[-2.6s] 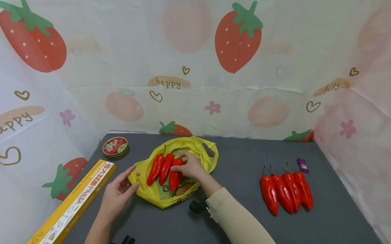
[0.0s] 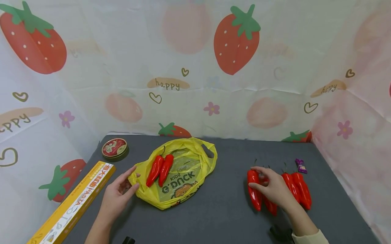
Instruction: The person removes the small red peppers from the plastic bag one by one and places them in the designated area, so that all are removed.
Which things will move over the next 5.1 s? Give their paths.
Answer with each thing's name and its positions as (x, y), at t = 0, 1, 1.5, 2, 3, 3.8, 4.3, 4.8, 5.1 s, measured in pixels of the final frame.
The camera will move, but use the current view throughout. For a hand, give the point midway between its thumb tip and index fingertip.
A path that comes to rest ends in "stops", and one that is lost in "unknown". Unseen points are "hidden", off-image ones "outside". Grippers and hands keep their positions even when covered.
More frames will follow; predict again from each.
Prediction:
right hand: (244, 172) (243, 173) (222, 163) (200, 159) (170, 151) (163, 157) (165, 158) (166, 157) (168, 154)

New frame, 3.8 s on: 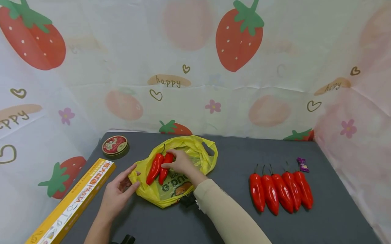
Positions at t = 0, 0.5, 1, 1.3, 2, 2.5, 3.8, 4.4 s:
red pepper: (166, 167) (168, 168) (170, 168) (172, 166) (193, 168) (218, 173) (247, 189) (248, 192)
right hand: (164, 155) (165, 156) (167, 155) (168, 152) (187, 152) (211, 159) (235, 172) (235, 174)

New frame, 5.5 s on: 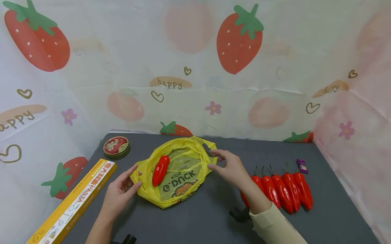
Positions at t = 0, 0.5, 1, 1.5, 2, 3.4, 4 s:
red pepper: (161, 170) (161, 170) (161, 170) (160, 170) (162, 171) (200, 168) hidden
right hand: (205, 156) (177, 151) (166, 150) (161, 156) (161, 157) (195, 152) unknown

